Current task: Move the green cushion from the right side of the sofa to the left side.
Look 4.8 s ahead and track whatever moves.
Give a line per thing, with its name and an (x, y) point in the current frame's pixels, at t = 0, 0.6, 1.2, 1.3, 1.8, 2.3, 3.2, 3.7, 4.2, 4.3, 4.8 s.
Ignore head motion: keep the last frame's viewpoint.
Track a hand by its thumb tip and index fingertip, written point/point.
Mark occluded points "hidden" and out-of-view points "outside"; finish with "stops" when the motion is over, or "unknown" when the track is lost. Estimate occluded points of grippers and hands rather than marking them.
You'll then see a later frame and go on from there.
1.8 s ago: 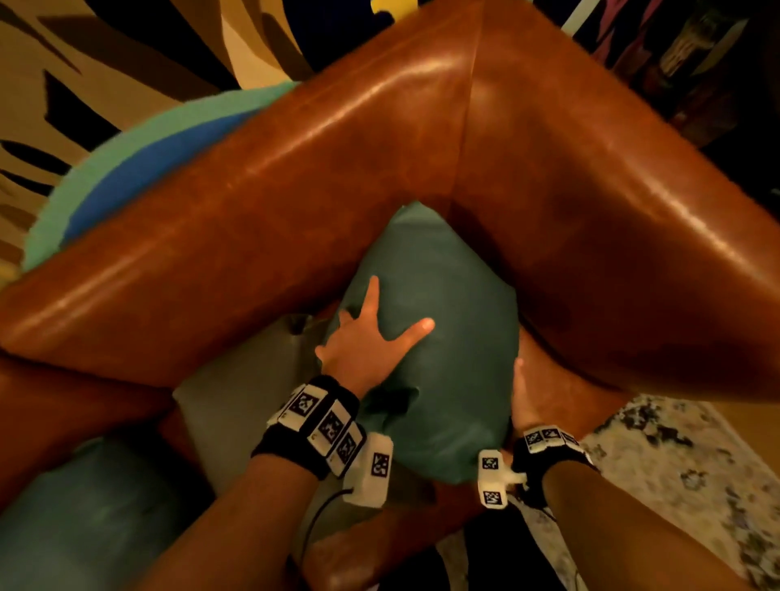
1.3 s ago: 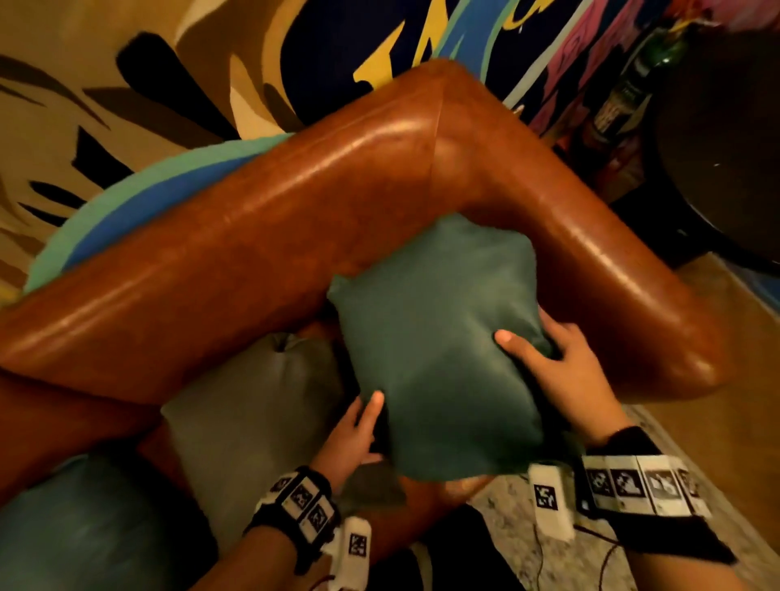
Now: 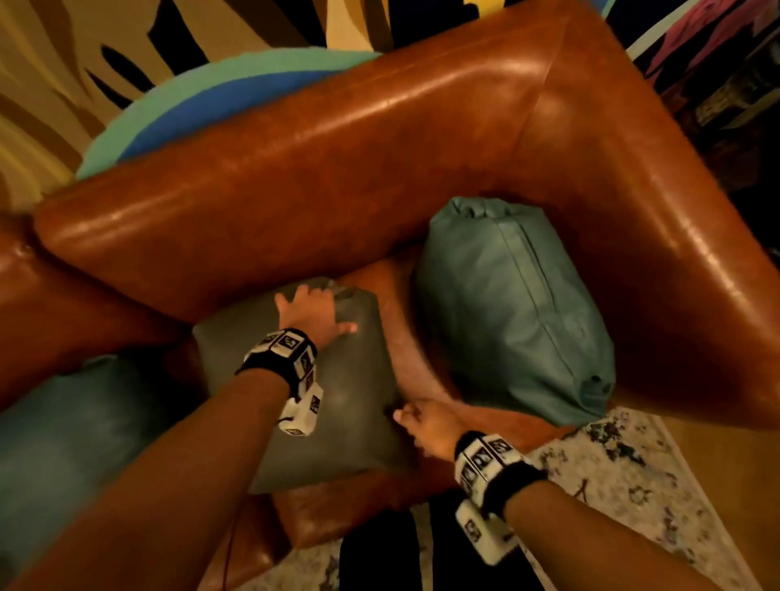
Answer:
gray cushion: (319, 390) (300, 380) (269, 330) (282, 316) (293, 318) (318, 313) hidden hidden hidden hidden (326, 314)
green cushion: (79, 445) (79, 445) (79, 445) (79, 445) (79, 445) (79, 445) (79, 445) (79, 445) (79, 445) (79, 445) (1, 525)
left hand: (357, 322)/(333, 294) (240, 345)/(224, 321) (252, 320)/(235, 285) (292, 309)/(297, 287) (206, 333)/(203, 331) (229, 337)/(225, 331) outside outside outside outside outside
right hand: (392, 412)/(396, 417) (323, 369)/(374, 348) (350, 376)/(326, 400) (340, 387)/(347, 374) (349, 320)/(353, 310) (343, 286)/(380, 237) outside outside outside outside outside

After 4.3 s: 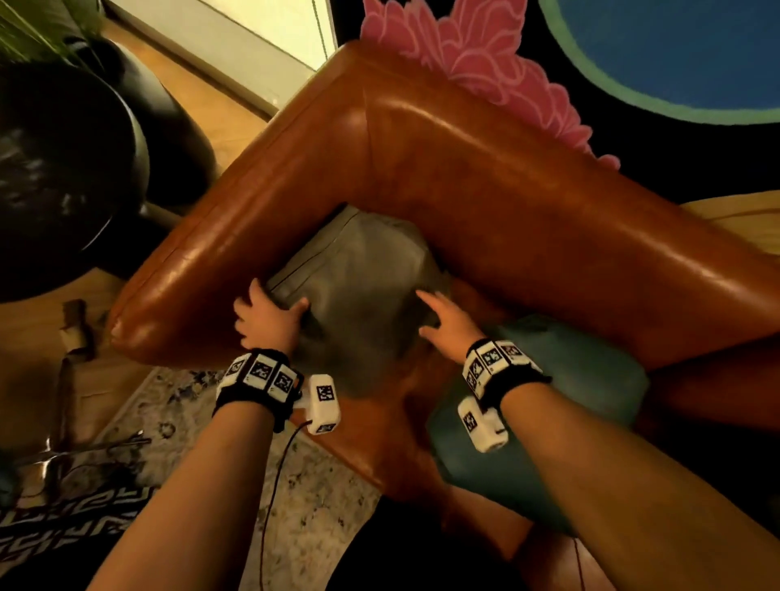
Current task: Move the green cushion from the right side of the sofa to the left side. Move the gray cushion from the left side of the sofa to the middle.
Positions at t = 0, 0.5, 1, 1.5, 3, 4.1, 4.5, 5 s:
gray cushion: (353, 296) (391, 307) (391, 307) (391, 307) hidden hidden hidden hidden
green cushion: (536, 417) (534, 416) (574, 408) (587, 346) (749, 472) hidden hidden hidden
left hand: (307, 299)/(258, 279) (471, 380)/(452, 375) (520, 347)/(516, 352) (535, 277)/(528, 282) outside outside outside outside
right hand: (423, 332)/(419, 294) (518, 371)/(531, 323) (642, 368)/(670, 405) (664, 367)/(659, 396) outside outside outside outside

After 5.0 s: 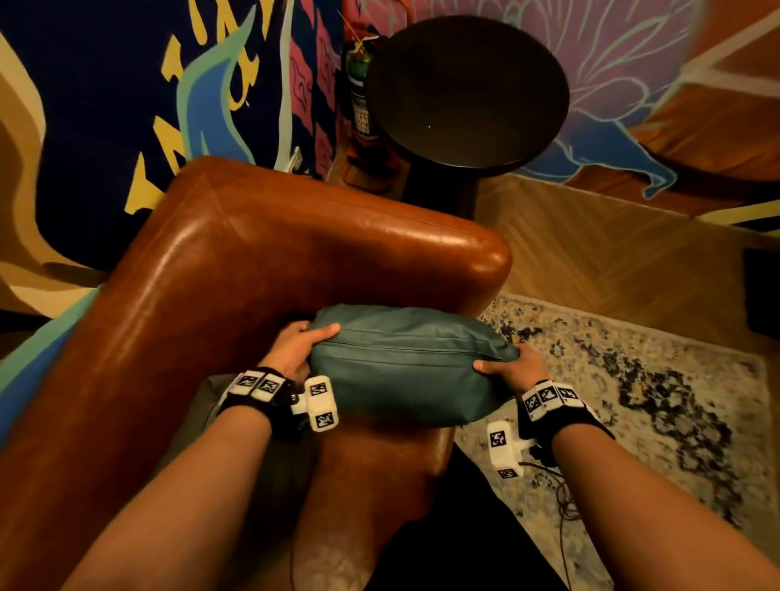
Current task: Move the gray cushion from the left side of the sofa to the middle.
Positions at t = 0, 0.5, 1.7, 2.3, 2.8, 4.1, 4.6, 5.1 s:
left hand: (343, 335)/(339, 331) (330, 337)/(323, 341) (306, 339)/(308, 350) (289, 334)/(289, 353) (299, 347)/(297, 349) (314, 333)/(315, 348) (306, 315)/(305, 324) (327, 311)/(321, 333)
right hand: (467, 361)/(495, 352) (509, 366)/(530, 349) (539, 361)/(525, 382) (551, 360)/(536, 372) (525, 387)/(527, 390) (491, 361)/(506, 351) (532, 356)/(540, 361) (512, 357)/(512, 337)

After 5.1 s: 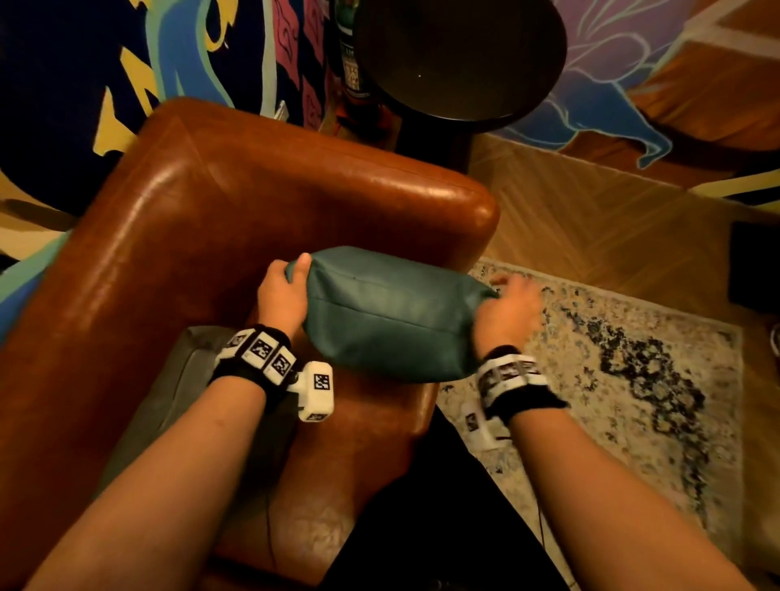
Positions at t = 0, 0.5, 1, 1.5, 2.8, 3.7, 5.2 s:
green cushion: (392, 313) (370, 315) (389, 301) (366, 293) (388, 308) (365, 303) (371, 318)
left hand: (306, 255)/(300, 279) (280, 273)/(273, 282) (283, 247)/(276, 265) (354, 197)/(336, 214) (289, 245)/(283, 251) (311, 264)/(312, 262) (278, 255)/(273, 285)
right hand: (493, 306)/(493, 287) (399, 299)/(416, 269) (515, 283)/(508, 302) (487, 314)/(496, 307) (523, 294)/(514, 312) (443, 278)/(445, 283) (465, 302)/(482, 301)

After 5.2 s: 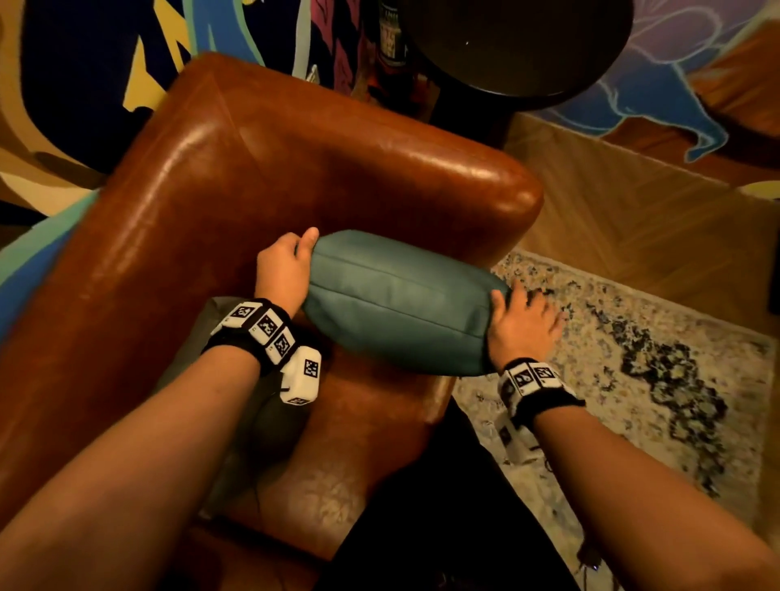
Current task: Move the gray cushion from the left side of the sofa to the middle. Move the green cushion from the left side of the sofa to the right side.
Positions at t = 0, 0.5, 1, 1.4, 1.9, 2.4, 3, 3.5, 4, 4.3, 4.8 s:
green cushion: (402, 302) (393, 290) (361, 305) (358, 295) (316, 265) (315, 266) (333, 258) (359, 266) (359, 269) (359, 273) (323, 290)
left hand: (311, 229)/(303, 261) (271, 205)/(272, 209) (305, 303)/(254, 301) (320, 318)/(331, 323) (286, 284)/(301, 291) (281, 289)/(295, 301) (285, 251)/(268, 228) (251, 202)/(259, 216) (249, 206)/(256, 217) (250, 211)/(258, 222) (46, 333)/(79, 332)
right hand: (502, 293)/(518, 293) (469, 206)/(447, 233) (355, 222)/(356, 227) (385, 253)/(375, 250) (350, 243)/(346, 256) (349, 236)/(343, 235) (385, 294)/(403, 253) (488, 247)/(494, 258) (510, 267)/(503, 276) (506, 273)/(497, 284) (305, 286)/(288, 280)

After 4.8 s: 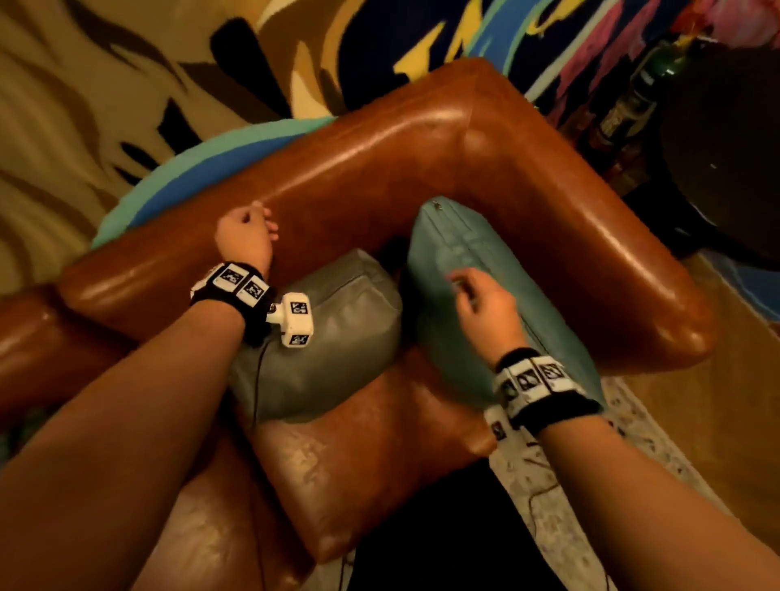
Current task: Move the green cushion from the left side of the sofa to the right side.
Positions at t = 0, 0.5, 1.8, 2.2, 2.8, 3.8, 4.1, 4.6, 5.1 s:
gray cushion: (319, 341) (320, 339) (309, 376) (297, 380) (306, 389) (337, 375) (314, 384) (302, 392) (334, 392)
left hand: (255, 203)/(272, 216) (249, 336)/(257, 360) unknown
right hand: (462, 292)/(450, 279) (336, 293)/(362, 292) (332, 356)/(358, 330) (335, 365)/(350, 328) (386, 332)/(392, 322) (260, 434)/(242, 398) (376, 337)/(388, 302) (388, 306)/(404, 328) (296, 401)/(285, 369)

